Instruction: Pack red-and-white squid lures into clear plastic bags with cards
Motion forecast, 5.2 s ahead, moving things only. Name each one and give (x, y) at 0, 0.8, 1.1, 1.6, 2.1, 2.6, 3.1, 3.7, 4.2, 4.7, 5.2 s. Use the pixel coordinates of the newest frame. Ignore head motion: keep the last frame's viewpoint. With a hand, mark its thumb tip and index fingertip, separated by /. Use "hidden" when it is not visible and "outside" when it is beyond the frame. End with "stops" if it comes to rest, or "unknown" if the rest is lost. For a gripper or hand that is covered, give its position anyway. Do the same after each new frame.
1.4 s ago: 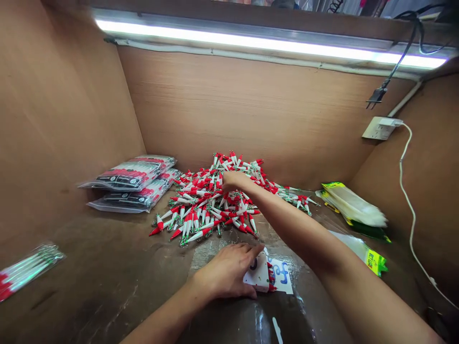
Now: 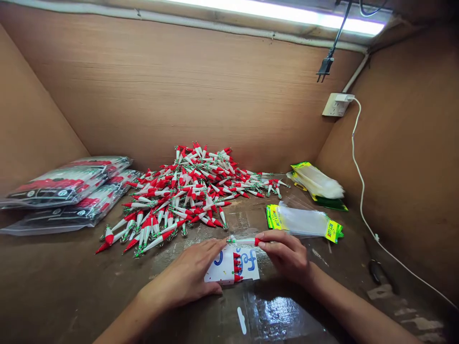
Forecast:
white card sleeve with blue lettering: (232, 265) (232, 265) (233, 265) (232, 264) (232, 265) (235, 267) (238, 268) (241, 262) (237, 265) (235, 270) (235, 270)
clear plastic bag with yellow header: (303, 222) (303, 222) (303, 222) (303, 222) (303, 222) (303, 222) (303, 222) (310, 222) (296, 220) (295, 222) (263, 249)
red-and-white squid lure: (246, 242) (248, 236) (246, 243) (244, 249) (242, 247) (239, 251) (238, 251) hidden hidden hidden hidden
left hand: (218, 292)/(227, 245) (221, 291)/(231, 239) (220, 290)/(231, 239) (221, 290)/(231, 239) (222, 292)/(230, 244) (224, 293)/(237, 252) (225, 296)/(238, 252) (234, 280)/(241, 244) (229, 269)/(236, 239) (228, 259)/(235, 235) (244, 274)/(244, 235)
right hand: (268, 249)/(260, 249) (260, 227)/(260, 236) (255, 236)/(255, 242) (253, 245)/(251, 251) (249, 251)/(249, 251) (248, 251)/(244, 251) (247, 251)/(244, 246) (284, 230)/(285, 231) (291, 215)/(293, 217) (282, 217)/(281, 216) (269, 228)/(252, 222)

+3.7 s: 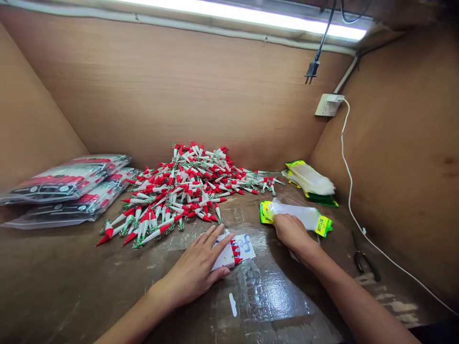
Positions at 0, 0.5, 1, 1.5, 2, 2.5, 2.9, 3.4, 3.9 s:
white card sleeve with blue lettering: (232, 251) (228, 254) (225, 258) stops
clear plastic bag with yellow header: (299, 216) (287, 215) (286, 216) (249, 236) (223, 263) (210, 277) (167, 288) hidden hidden
left hand: (227, 269)/(233, 237) (221, 259)/(229, 232) (220, 250)/(228, 228) (232, 260)/(235, 227) (225, 253)/(224, 240) (218, 247)/(214, 255) (186, 288)/(185, 243) (186, 288)/(167, 263) (170, 280)/(170, 295)
right hand: (276, 224)/(277, 226) (284, 211)/(285, 213) (274, 213)/(273, 212) (257, 219)/(242, 215) (251, 225)/(252, 230) (237, 245)/(238, 245) (191, 267)/(186, 270) (171, 296)/(157, 294) (193, 303)/(181, 285)

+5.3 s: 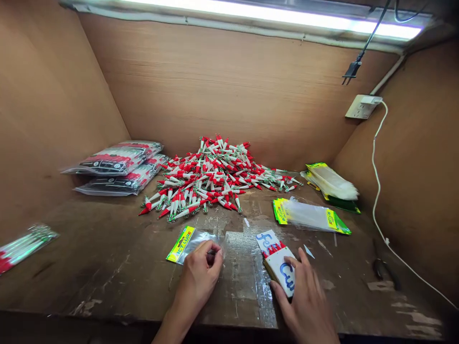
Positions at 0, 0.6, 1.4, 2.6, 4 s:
white card sleeve with blue lettering: (278, 262) (257, 275) (257, 270) (240, 264) hidden
clear plastic bag with yellow header: (197, 247) (199, 242) (206, 245) (207, 246) (235, 232)
row of red-and-white squid lures: (274, 249) (243, 268) (244, 265) (233, 251) hidden
left hand: (221, 251)/(222, 257) (231, 261)/(234, 265) (237, 263)/(243, 263) (242, 271)/(245, 273) (235, 240)/(235, 207)
right hand: (281, 281)/(286, 263) (273, 299)/(261, 260) (274, 292)/(259, 256) (255, 285)/(242, 249) unknown

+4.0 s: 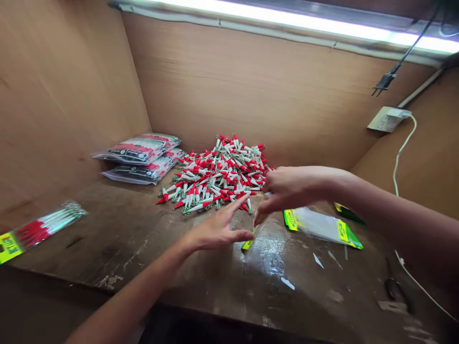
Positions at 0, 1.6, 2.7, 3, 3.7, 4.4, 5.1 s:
clear plastic bag with yellow header: (252, 229) (240, 234) (249, 232) (246, 251) (243, 255) (234, 252) (236, 253)
row of red-and-white squid lures: hidden (244, 228) (250, 233) (248, 245) (249, 247) (239, 242) (241, 245)
left hand: (253, 236)/(253, 205) (250, 250)/(265, 214) (239, 229)/(259, 204) (258, 239)/(259, 225) (250, 269)/(258, 236) (249, 216)/(248, 220) (249, 216)/(248, 224)

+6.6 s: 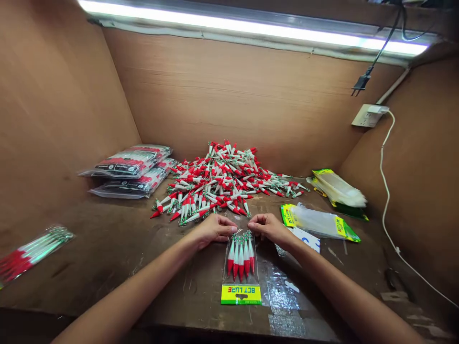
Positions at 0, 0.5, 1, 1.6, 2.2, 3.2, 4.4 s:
clear plastic bag with yellow header: (241, 267) (238, 272) (242, 274) (248, 269) (248, 270) (237, 274) (235, 276)
row of red-and-white squid lures: (241, 256) (239, 261) (241, 265) (247, 259) (247, 259) (239, 265) (237, 266)
left hand: (239, 230)/(237, 228) (242, 232)/(240, 232) (243, 240)/(241, 231) (250, 282)/(254, 261) (255, 283)/(252, 258) (249, 239)/(249, 243) (235, 238)/(234, 241)
right hand: (248, 225)/(250, 228) (248, 234)/(251, 233) (255, 229)/(246, 226) (249, 234)/(249, 238) (250, 239)/(247, 241) (254, 239)/(251, 241) (250, 241)/(251, 244)

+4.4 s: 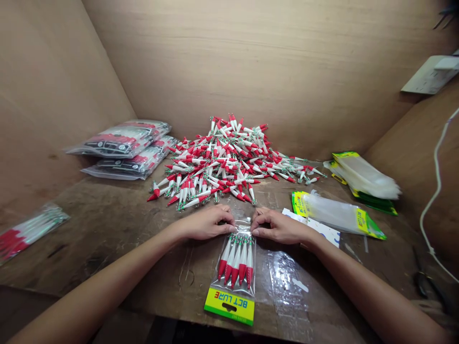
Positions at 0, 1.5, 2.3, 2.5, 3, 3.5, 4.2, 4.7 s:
clear plastic bag with yellow header: (235, 271) (235, 277) (238, 274) (240, 270) (243, 249) (250, 247) (254, 261) (256, 264)
row of red-and-white squid lures: (237, 261) (237, 267) (239, 265) (240, 260) (245, 242) (251, 240) (253, 251) (255, 254)
left hand: (236, 229)/(235, 232) (232, 236)/(230, 236) (229, 237)/(227, 238) (231, 230)/(228, 232) (245, 209)/(238, 191) (255, 214)/(252, 218) (247, 226)/(251, 226) (252, 242)/(255, 229)
right hand: (254, 234)/(254, 236) (249, 230)/(250, 211) (244, 229)/(254, 237) (248, 220)/(254, 227) (255, 219)/(254, 221) (262, 217)/(259, 219) (260, 223)/(258, 224) (265, 226)/(258, 227)

